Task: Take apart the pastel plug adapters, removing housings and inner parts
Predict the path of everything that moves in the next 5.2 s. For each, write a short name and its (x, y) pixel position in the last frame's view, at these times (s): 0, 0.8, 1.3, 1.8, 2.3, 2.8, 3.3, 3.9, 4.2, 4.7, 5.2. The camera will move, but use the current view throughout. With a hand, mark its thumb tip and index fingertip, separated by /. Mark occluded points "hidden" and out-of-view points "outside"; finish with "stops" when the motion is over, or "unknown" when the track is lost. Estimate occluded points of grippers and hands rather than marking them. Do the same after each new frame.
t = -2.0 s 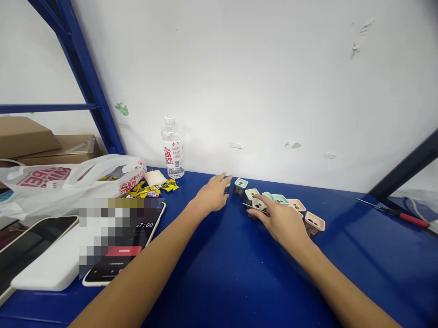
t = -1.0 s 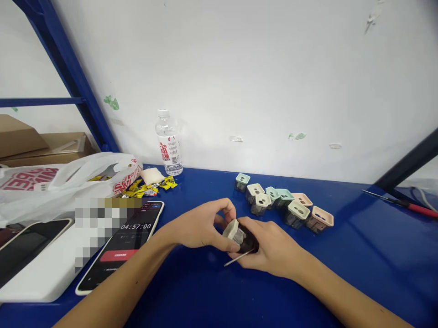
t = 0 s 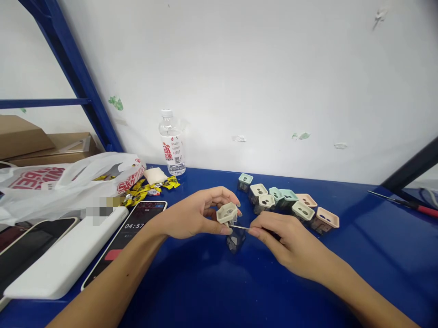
cream hexagonal adapter top: (227, 214) (229, 214) (235, 218) (232, 214) (233, 216) (234, 218) (235, 212) (247, 219) (248, 220) (246, 213) (253, 220)
small thin screwdriver: (250, 229) (251, 230) (254, 233) (252, 226) (254, 229) (255, 230) (259, 223) (258, 221) (258, 220) (256, 216) hidden
left hand: (232, 234)/(237, 208) (233, 235)/(238, 209) (238, 240)/(245, 211) (239, 236)/(238, 210) (241, 238)/(239, 211) (240, 241)/(240, 212) (240, 231)/(237, 207) (247, 217)/(251, 209) (252, 221)/(253, 217) (249, 216)/(240, 206) (249, 218)/(252, 211)
right hand: (253, 228)/(252, 240) (253, 229)/(254, 244) (255, 233)/(263, 253) (258, 227)/(261, 237) (255, 232)/(261, 236) (261, 229)/(261, 233) (266, 223)/(262, 234) (261, 223)/(257, 232) (262, 221)/(257, 232) (259, 218)/(255, 228) (245, 235)/(245, 224)

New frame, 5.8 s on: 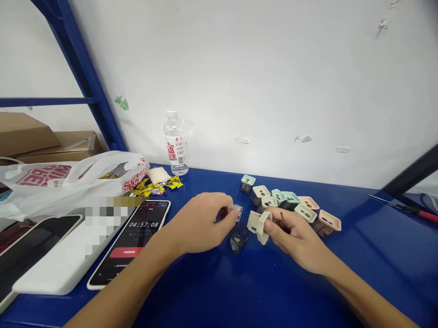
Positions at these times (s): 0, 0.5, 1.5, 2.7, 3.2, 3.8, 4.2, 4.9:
cream hexagonal adapter top: (260, 226) (249, 231) (253, 235) (258, 203) stops
dark translucent hexagonal housing: (238, 241) (238, 241) (238, 241) (258, 214) stops
mint green square adapter top: (248, 179) (248, 179) (248, 179) (244, 182) (243, 225) (240, 232) (239, 238) (238, 220)
dark translucent square housing: (246, 188) (246, 188) (246, 188) (243, 189) (257, 233) (252, 239) (252, 244) (252, 230)
small thin screwdriver: hidden (256, 217) hidden (258, 218) (251, 245) (247, 258) (248, 263) (251, 235)
left hand: (239, 213)/(226, 225) (235, 224)/(223, 242) (227, 208)/(232, 215) (242, 193)/(245, 179) (260, 246)/(245, 217) (253, 251)/(244, 224) (255, 259)/(242, 230) (242, 237)/(244, 216)
right hand: (259, 220)/(265, 239) (244, 223)/(254, 241) (243, 253)/(240, 223) (260, 217)/(258, 194) (243, 243)/(241, 214) (247, 248)/(243, 235) (244, 254)/(241, 238) (238, 235)/(245, 224)

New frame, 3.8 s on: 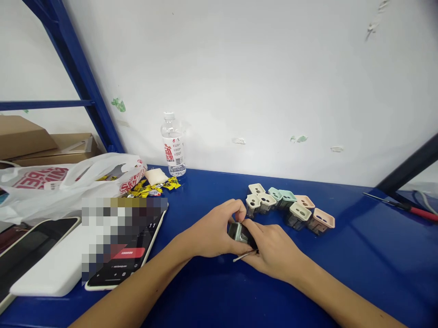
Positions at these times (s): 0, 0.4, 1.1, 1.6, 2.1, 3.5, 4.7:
mint green square adapter top: (236, 231) (235, 237) (233, 220) (229, 202) (230, 204) (240, 207) (236, 209)
dark translucent square housing: (248, 238) (247, 243) (249, 229) (232, 233) stops
small thin screwdriver: (244, 256) (244, 261) (247, 234) (240, 247) (247, 221) stops
left hand: (249, 249)/(240, 223) (251, 257)/(238, 229) (238, 235)/(239, 215) (235, 201)/(242, 196) (230, 191)/(237, 198) (237, 195)/(244, 203) (237, 196)/(241, 206)
right hand: (243, 247)/(240, 234) (241, 253)/(237, 237) (234, 234)/(241, 224) (228, 253)/(234, 215) (250, 224)/(258, 244) (247, 224)/(259, 250) (251, 226)/(258, 236)

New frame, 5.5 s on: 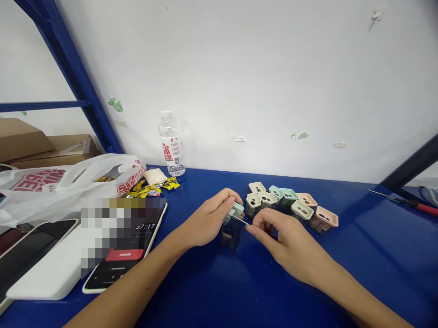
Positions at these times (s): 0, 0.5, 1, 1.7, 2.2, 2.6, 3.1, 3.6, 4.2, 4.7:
right hand: (250, 225)/(262, 239) (251, 231)/(259, 240) (248, 229)/(258, 240) (246, 225)/(250, 245) (252, 224)/(250, 236) (247, 226)/(254, 236) (249, 230)/(254, 236) (254, 233)/(246, 235) (255, 234)/(248, 239) (254, 230)/(248, 235)

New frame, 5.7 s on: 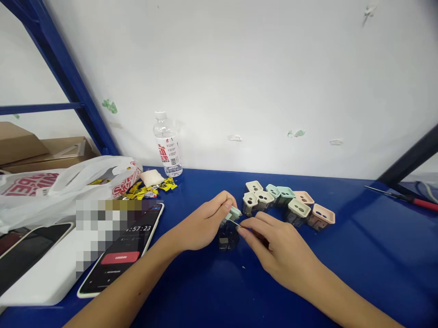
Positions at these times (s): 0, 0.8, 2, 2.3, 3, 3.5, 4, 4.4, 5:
mint green square adapter top: (233, 214) (230, 213) (230, 211) (235, 212) (235, 210) (234, 210) (230, 210) (231, 207) (225, 204)
small thin screwdriver: (241, 226) (251, 250) (250, 222) (256, 221) (258, 219) (258, 218) (250, 225) (267, 211) (254, 205)
left hand: (233, 200)/(236, 213) (229, 198)/(236, 210) (229, 194)/(234, 208) (234, 197)/(239, 208) (233, 197)/(240, 207) (232, 196)/(239, 206) (229, 197)/(235, 208) (229, 194)/(233, 205) (226, 184)/(224, 196)
right hand: (244, 229)/(242, 237) (253, 271)/(254, 270) (239, 227)/(238, 238) (241, 223)/(237, 225) (237, 220)/(234, 223) (237, 221)/(234, 225) (237, 229)/(241, 242) (243, 215)/(243, 211) (255, 209)/(251, 218)

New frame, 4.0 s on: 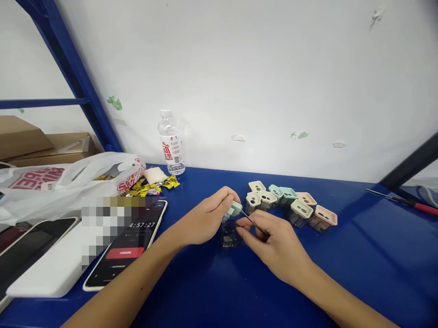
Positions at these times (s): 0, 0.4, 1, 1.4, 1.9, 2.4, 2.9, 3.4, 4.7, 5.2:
mint green square adapter top: (234, 209) (235, 205) (230, 202) (235, 220) (242, 223) (233, 205) (251, 206) (253, 212) (232, 229) (232, 229)
small thin screwdriver: (254, 223) (271, 211) (258, 204) (254, 217) (259, 227) (254, 212) (267, 212) (271, 204) hidden hidden
small clear plastic insert: hidden hidden hidden hidden (229, 215) (220, 199) (237, 201) (222, 197) hidden hidden
left hand: (234, 195)/(239, 206) (234, 192)/(237, 204) (231, 183)/(229, 195) (248, 204)/(250, 212) (257, 223)/(256, 215) (241, 192)/(238, 195) (243, 208)/(249, 195) (228, 205)/(214, 216) (215, 197)/(211, 221) (219, 199)/(216, 221)
right hand: (241, 227)/(244, 240) (247, 214)/(247, 210) (259, 207)/(255, 216) (254, 219)/(258, 232) (255, 227)/(261, 245) (245, 225)/(241, 213) (249, 220)/(250, 200) (249, 221)/(251, 214) unknown

